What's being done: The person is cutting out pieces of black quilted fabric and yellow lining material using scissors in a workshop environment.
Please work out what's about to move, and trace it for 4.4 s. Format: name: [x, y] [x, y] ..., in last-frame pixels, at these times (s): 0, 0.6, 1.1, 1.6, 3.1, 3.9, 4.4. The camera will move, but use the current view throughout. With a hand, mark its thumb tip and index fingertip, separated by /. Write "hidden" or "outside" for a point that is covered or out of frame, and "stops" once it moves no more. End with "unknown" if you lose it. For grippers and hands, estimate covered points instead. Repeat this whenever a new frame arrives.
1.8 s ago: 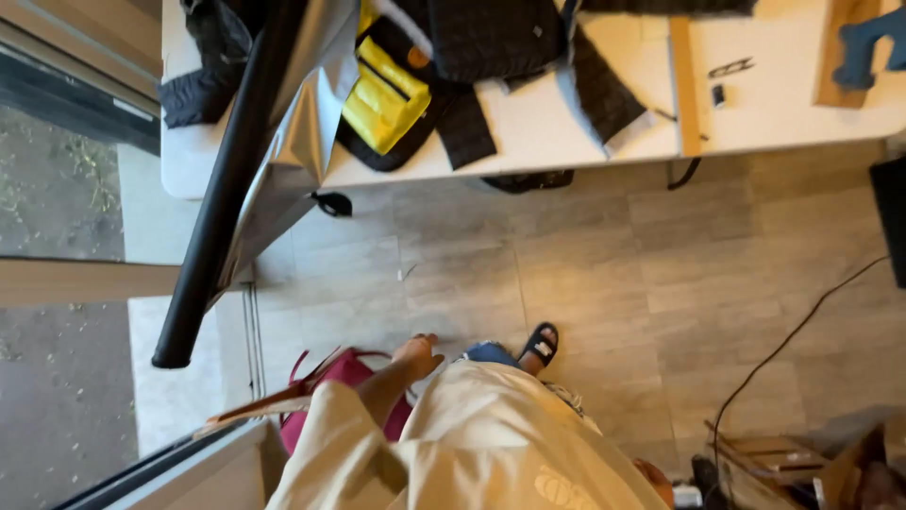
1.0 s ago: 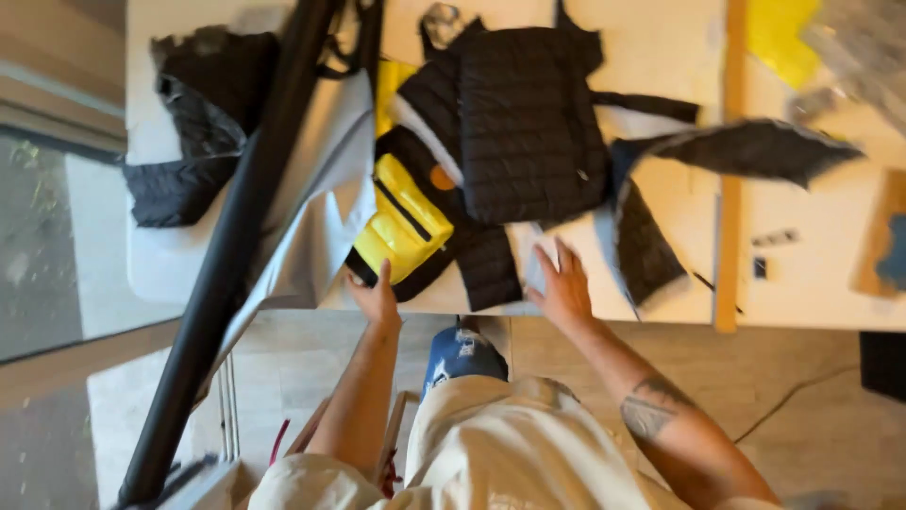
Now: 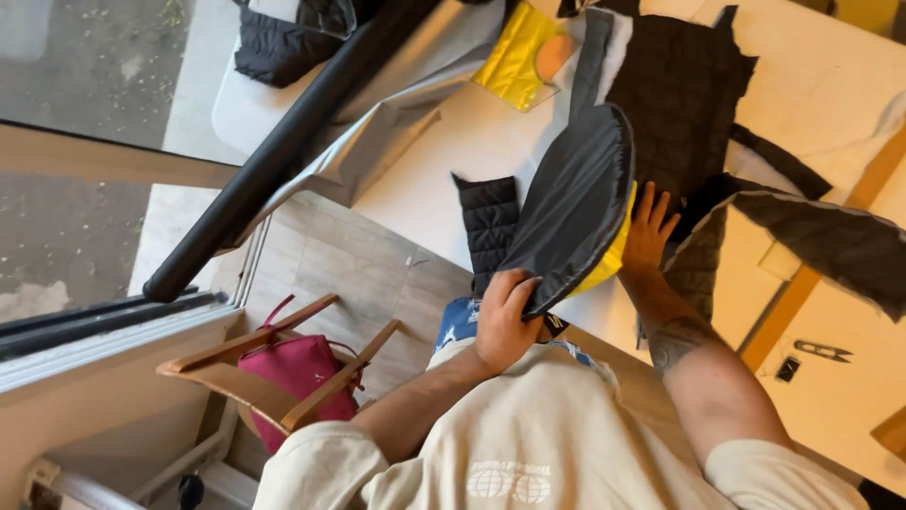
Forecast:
black panel with yellow zip pocket: [578, 210] [425, 197] [407, 185] [417, 198] [417, 198] hidden hidden
rounded black quilted panel: [677, 120] [775, 94] [507, 155] [509, 170] hidden hidden hidden
large metal scissors: hidden [607, 120] [607, 120] [612, 114] [419, 462] outside outside
left hand: [535, 299]/[539, 279] [427, 256]/[406, 249] [445, 229]/[432, 231] [443, 257]/[445, 265] [428, 493]/[422, 489] outside outside
right hand: [618, 221]/[626, 191] [841, 74]/[828, 88] [466, 205]/[474, 196] [602, 167]/[626, 137] [454, 459]/[446, 448] outside [293, 506]/[287, 496]

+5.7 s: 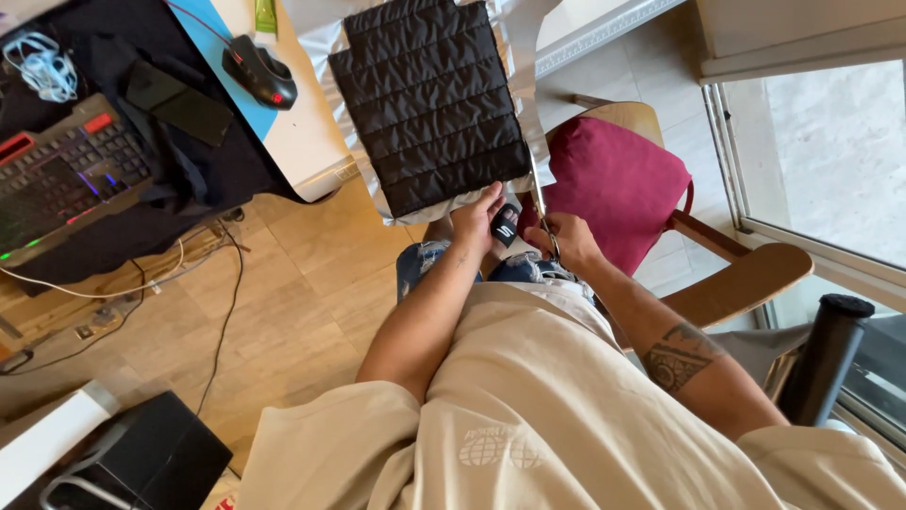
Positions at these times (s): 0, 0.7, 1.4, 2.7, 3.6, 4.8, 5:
large metal scissors: [541, 213] [542, 214] [540, 213] [556, 194] [552, 251] [584, 278] [607, 290]
black quilted piece with silver lining: [429, 106] [431, 112] [436, 119] [422, 159] [281, 195] [354, 288] [326, 276]
left hand: [501, 182]/[495, 191] [504, 184]/[498, 197] [505, 199]/[499, 211] [370, 208]/[317, 123] [290, 376]/[125, 430] [228, 445]/outside outside
right hand: [524, 234]/[533, 241] [534, 251]/[540, 250] [528, 238]/[539, 245] [542, 238]/[546, 232] [547, 298]/[543, 293] [573, 315]/[581, 308] [599, 324]/[613, 312]

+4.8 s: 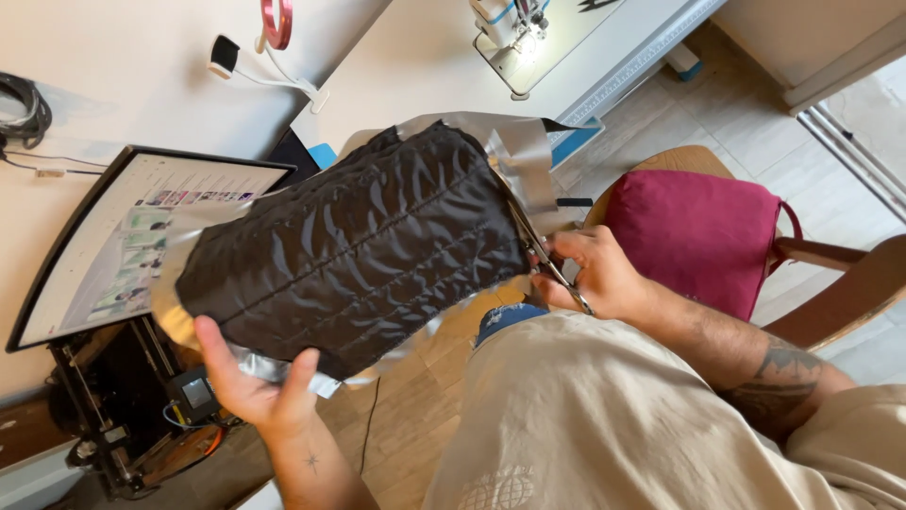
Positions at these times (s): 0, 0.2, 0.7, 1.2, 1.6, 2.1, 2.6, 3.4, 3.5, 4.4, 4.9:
large metal scissors: [535, 244] [558, 251] [587, 235] [574, 236] [571, 241] [570, 241] [565, 245] [562, 212] [564, 212] [589, 235] [605, 256]
black quilted piece with silver lining: [361, 248] [375, 276] [369, 224] [361, 220] [356, 220] [368, 240] [385, 240] [408, 243] [411, 247] [406, 277] [386, 293]
left hand: [305, 352]/[199, 325] [157, 436]/[155, 312] [298, 307]/[171, 329] [284, 306]/[150, 328] [279, 307]/[155, 323] [291, 318]/[212, 299] [307, 313]/[237, 280] [333, 297]/[261, 254] [332, 297]/[259, 254] [319, 306]/[261, 226] [299, 318]/[236, 217]
right hand: [534, 274]/[542, 269] [555, 277]/[574, 271] [584, 267]/[580, 255] [571, 269]/[566, 261] [572, 267]/[569, 262] [572, 275]/[567, 263] [559, 279]/[571, 269] [554, 250]/[558, 245] [553, 251]/[557, 246] [595, 273]/[596, 261] [614, 280]/[612, 275]

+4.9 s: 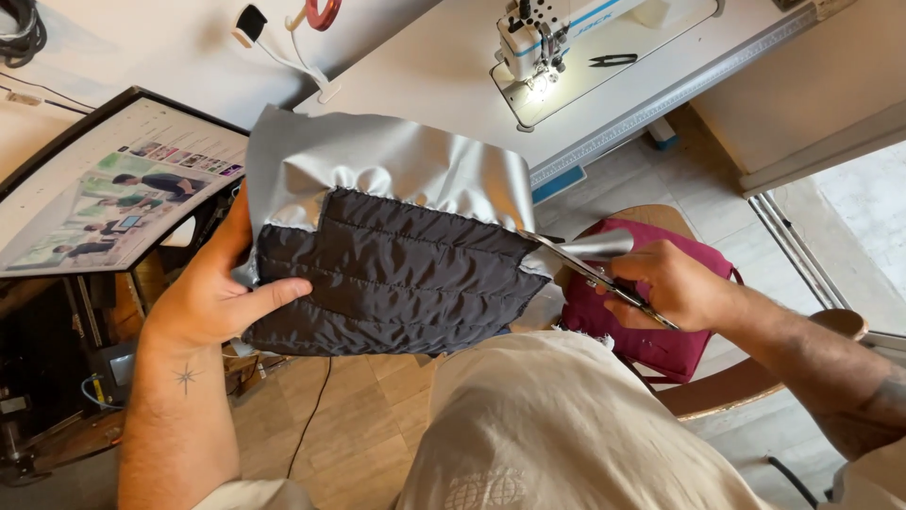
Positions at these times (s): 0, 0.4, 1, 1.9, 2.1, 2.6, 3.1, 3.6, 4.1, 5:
large metal scissors: [602, 279] [599, 278] [592, 282] [584, 276] [584, 276] [591, 267] [593, 256] [593, 254] [528, 229] [566, 263]
black quilted piece with silver lining: [396, 276] [407, 281] [417, 281] [438, 277] [443, 277] [458, 275] [463, 266] [458, 235] [453, 157] [441, 158]
left hand: [303, 286]/[265, 170] [313, 291]/[294, 176] [328, 289]/[317, 174] [370, 279]/[393, 174] [378, 277]/[404, 172] [398, 272]/[445, 169] [424, 271]/[473, 142] [376, 240]/[386, 135] [470, 254]/[506, 252] [397, 159]/[403, 113]
right hand: [607, 302]/[605, 298] [599, 305]/[593, 292] [595, 306]/[608, 300] [572, 292]/[592, 282] [570, 300]/[580, 275] [580, 281]/[578, 255] [594, 265]/[571, 242] [573, 261]/[609, 253] [517, 246]/[534, 232] [557, 303]/[554, 292]

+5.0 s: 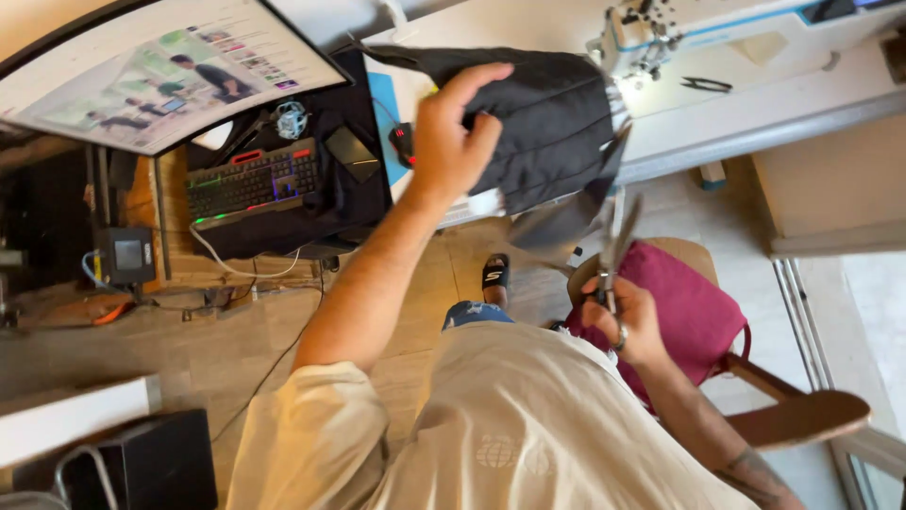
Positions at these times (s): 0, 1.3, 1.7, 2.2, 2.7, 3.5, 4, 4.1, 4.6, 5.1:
large metal scissors: [609, 269] [583, 250] [589, 248] [592, 254] [593, 251] [619, 236] [625, 228] [632, 225] [614, 272] [620, 278]
black quilted piece with silver lining: [531, 127] [401, 89] [410, 89] [419, 95] [428, 104] [471, 139] [469, 165] [484, 166] [516, 200] [525, 195]
left hand: [485, 116]/[509, 68] [371, 151]/[302, 82] [366, 149]/[295, 78] [362, 144]/[284, 67] [368, 148]/[297, 72] [401, 219]/[321, 179] [404, 254]/[332, 223] [415, 261]/[347, 231] [455, 296]/[389, 258] [463, 292]/[400, 251]
right hand: [589, 306]/[586, 294] [572, 284]/[565, 269] [577, 285]/[576, 276] [579, 293]/[580, 282] [583, 291]/[583, 274] [577, 272]/[583, 271] [593, 267]/[610, 277] [594, 268]/[624, 282] [596, 265]/[605, 275] [601, 252]/[609, 265]

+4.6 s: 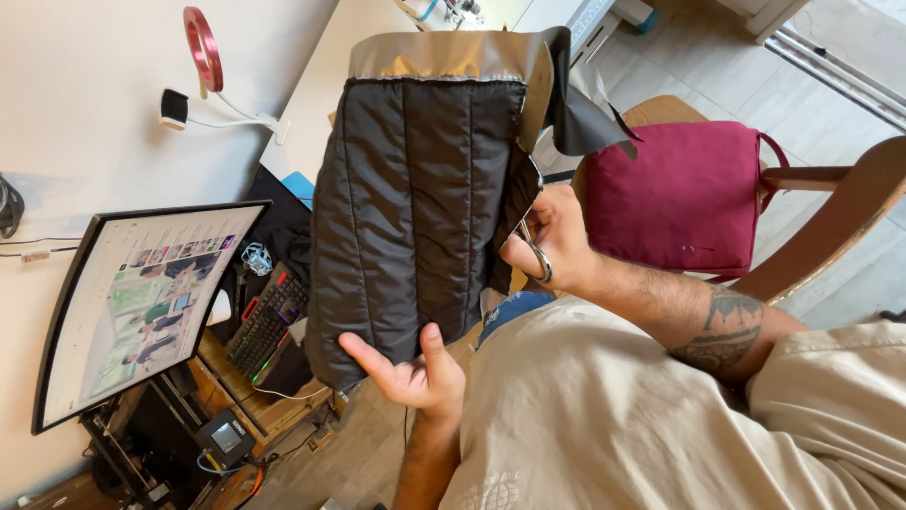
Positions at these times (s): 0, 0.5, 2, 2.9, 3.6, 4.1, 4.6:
large metal scissors: [527, 227] [535, 228] [524, 210] [508, 230] [534, 234] [521, 240] [513, 240]
black quilted piece with silver lining: [418, 220] [424, 209] [265, 228] [296, 256] [296, 277] [255, 254] [255, 253]
left hand: [426, 332]/[347, 344] [433, 323]/[354, 331] [268, 343]/[178, 334] [298, 360]/[200, 348] [112, 492]/[101, 370] [168, 368]/[89, 372] [202, 357]/[70, 375]
right hand: [507, 232]/[521, 235] [502, 219]/[518, 224] [535, 250]/[527, 239] [514, 264]/[539, 256] [520, 253]/[552, 246] [521, 269]/[520, 259] [516, 267]/[521, 258]

